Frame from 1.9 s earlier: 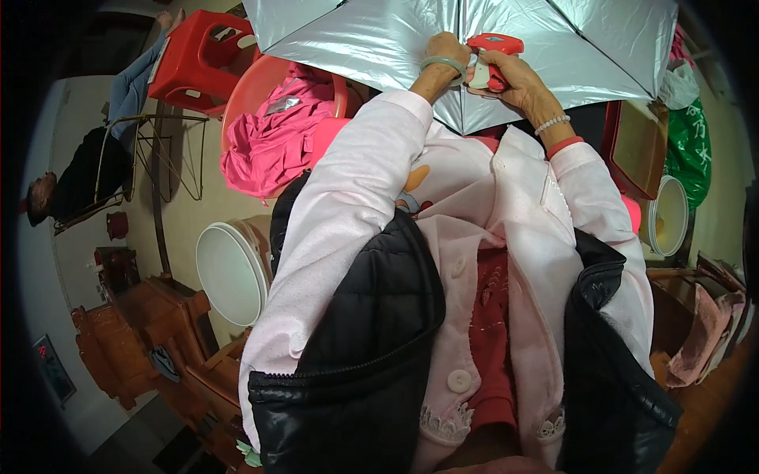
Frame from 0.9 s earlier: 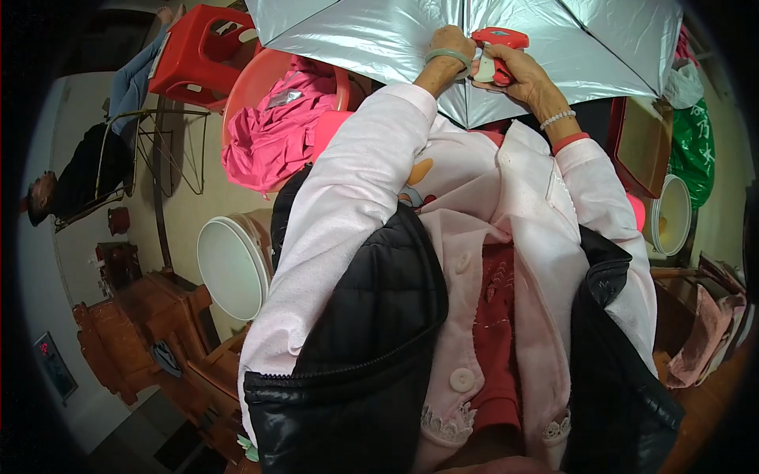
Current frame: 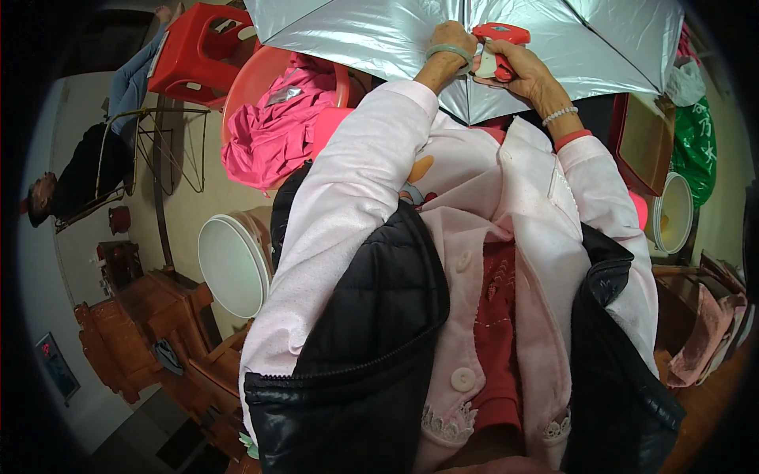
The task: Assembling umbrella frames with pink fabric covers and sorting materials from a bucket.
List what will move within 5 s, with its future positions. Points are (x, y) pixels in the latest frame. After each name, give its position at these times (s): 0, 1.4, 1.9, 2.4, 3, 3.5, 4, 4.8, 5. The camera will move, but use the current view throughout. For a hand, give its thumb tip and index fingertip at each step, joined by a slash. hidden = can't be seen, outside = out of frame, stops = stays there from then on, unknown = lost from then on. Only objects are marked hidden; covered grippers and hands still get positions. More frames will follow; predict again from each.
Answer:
open silver-lined umbrella: (466, 23) (467, 24) (468, 20) (460, 7) (449, 6) (457, 6) (451, 9) (445, 12) (444, 11)
left hand: (474, 39)/(458, 39) (473, 37)/(461, 37) (476, 38)/(461, 38) (470, 39)/(458, 38) (465, 43)/(460, 45) (464, 36)/(468, 45) stops

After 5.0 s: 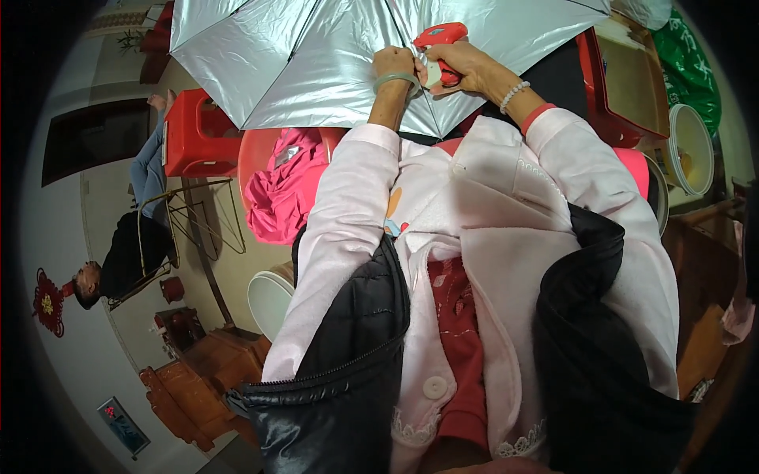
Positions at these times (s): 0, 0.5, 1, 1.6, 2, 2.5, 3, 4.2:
open silver-lined umbrella: (385, 36) (394, 35) (391, 35) (392, 34) (388, 25) outside outside outside
red tagging gun: (442, 49) (446, 49) (443, 49) (441, 49) (439, 46) outside outside outside
left hand: (409, 52)/(416, 57) (410, 50)/(417, 54) (408, 52)/(416, 57) (410, 51)/(417, 56) (408, 51)/(416, 57) (327, 38)/(322, 38) (426, 28)/(415, 31) outside
right hand: (425, 56)/(423, 60) (431, 53)/(429, 55) (432, 53)/(426, 61) (428, 56)/(425, 62) (429, 58)/(426, 62) outside/(467, 7) (458, 10)/(457, 15) outside

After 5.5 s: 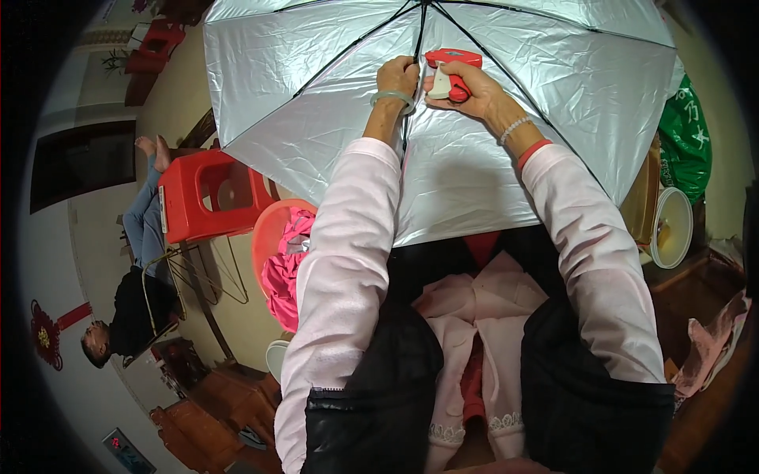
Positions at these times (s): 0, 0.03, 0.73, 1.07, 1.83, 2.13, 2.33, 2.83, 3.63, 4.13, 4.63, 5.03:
open silver-lined umbrella: (429, 95) (428, 95) (429, 98) (426, 99) (433, 101) (472, 77) (464, 55) (453, 91) (436, 100) (433, 97) (432, 97) (426, 88)
red tagging gun: (453, 69) (452, 69) (451, 69) (451, 70) (450, 69) (455, 61) (454, 64) (483, 52) (453, 65) (458, 69) (456, 63) (479, 44)
left hand: (415, 65)/(415, 64) (415, 65)/(415, 64) (416, 65)/(414, 63) (414, 65)/(413, 64) (419, 65)/(419, 63) (428, 57)/(430, 54) (433, 62)/(431, 60) (391, 56)/(378, 60) (420, 64)/(418, 60) (422, 65)/(423, 62) (422, 65)/(426, 62) (384, 52)/(383, 50)
right hand: (441, 68)/(435, 69) (442, 68)/(435, 69) (440, 69)/(433, 69) (443, 68)/(434, 67) (442, 66)/(431, 68) (444, 63)/(435, 62) (448, 66)/(441, 67) (472, 62)/(468, 64) (438, 69)/(433, 66) (450, 66)/(439, 69) (440, 69)/(434, 71) (470, 54)/(462, 50)

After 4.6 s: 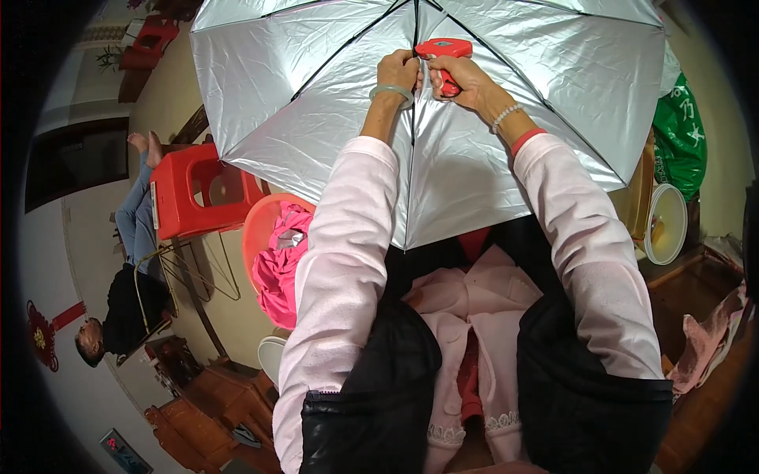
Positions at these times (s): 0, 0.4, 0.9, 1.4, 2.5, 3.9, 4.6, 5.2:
red tagging gun: (446, 58) (470, 39) (441, 58) (447, 60) stops
left hand: (412, 60)/(417, 57) (374, 47)/(373, 46) (413, 60)/(411, 56) unknown
right hand: (430, 64)/(424, 66) (460, 48)/(453, 45) (426, 66)/(424, 64) (429, 66)/(426, 64) (448, 61)/(436, 63) (441, 60)/(432, 62) (443, 59)/(433, 63) (438, 65)/(431, 66)

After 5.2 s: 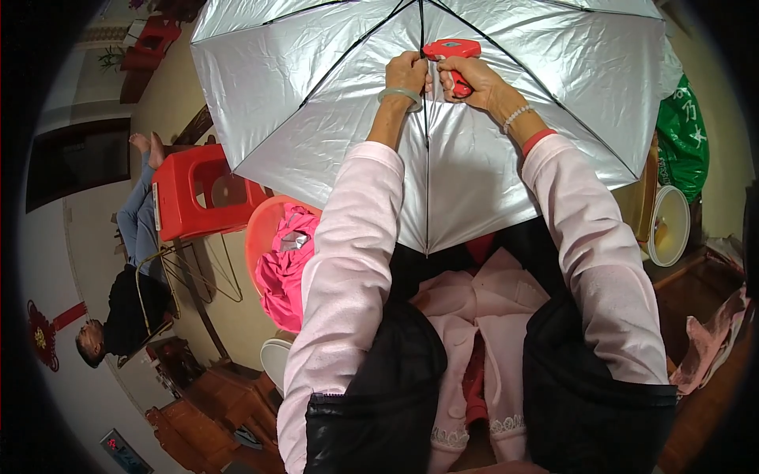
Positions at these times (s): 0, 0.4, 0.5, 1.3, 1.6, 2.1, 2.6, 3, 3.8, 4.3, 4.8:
red tagging gun: (454, 59) (470, 46) (474, 49) (449, 65) (445, 62) (455, 56) stops
left hand: (426, 61)/(428, 64) (378, 47)/(376, 47) (372, 39)/(364, 41) (411, 61)/(412, 59) (414, 63)/(415, 59) (392, 57)/(390, 56) (428, 65)/(423, 65) (425, 62)/(420, 59) (421, 62)/(418, 58) (421, 61)/(419, 59) (422, 64)/(426, 64)
right hand: (443, 67)/(436, 68) (459, 54)/(453, 52) (460, 56)/(456, 53) (438, 62)/(431, 64) (432, 64)/(428, 66) (444, 60)/(439, 61) (439, 69)/(436, 67) (444, 65)/(438, 66) (449, 63)/(438, 66) (449, 63)/(438, 65) (442, 68)/(438, 69)

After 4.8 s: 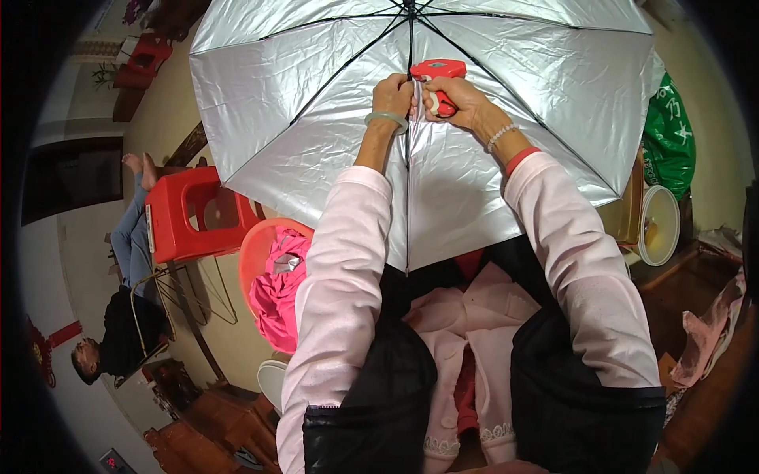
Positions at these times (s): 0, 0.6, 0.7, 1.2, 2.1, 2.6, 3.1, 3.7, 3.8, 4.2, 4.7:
red tagging gun: (440, 79) (467, 76) (458, 73) (438, 77) (443, 82) (444, 78) (458, 73) (453, 79) (456, 81) (455, 81) (450, 78)
left hand: (409, 83)/(412, 83) (362, 71)/(355, 67) (375, 69)/(365, 65) (408, 81)/(407, 75) (412, 81)/(410, 77) (414, 80)/(416, 79) (382, 62)/(372, 61) (425, 83)/(422, 78) stops
right hand: (428, 87)/(424, 88) (454, 79)/(447, 72) (446, 78)/(441, 71) (425, 85)/(422, 82) (435, 82)/(426, 82) (430, 83)/(427, 85) (442, 74)/(437, 71) (441, 82)/(435, 82) (446, 80)/(438, 82) (446, 83)/(438, 83) (441, 84)/(433, 84)

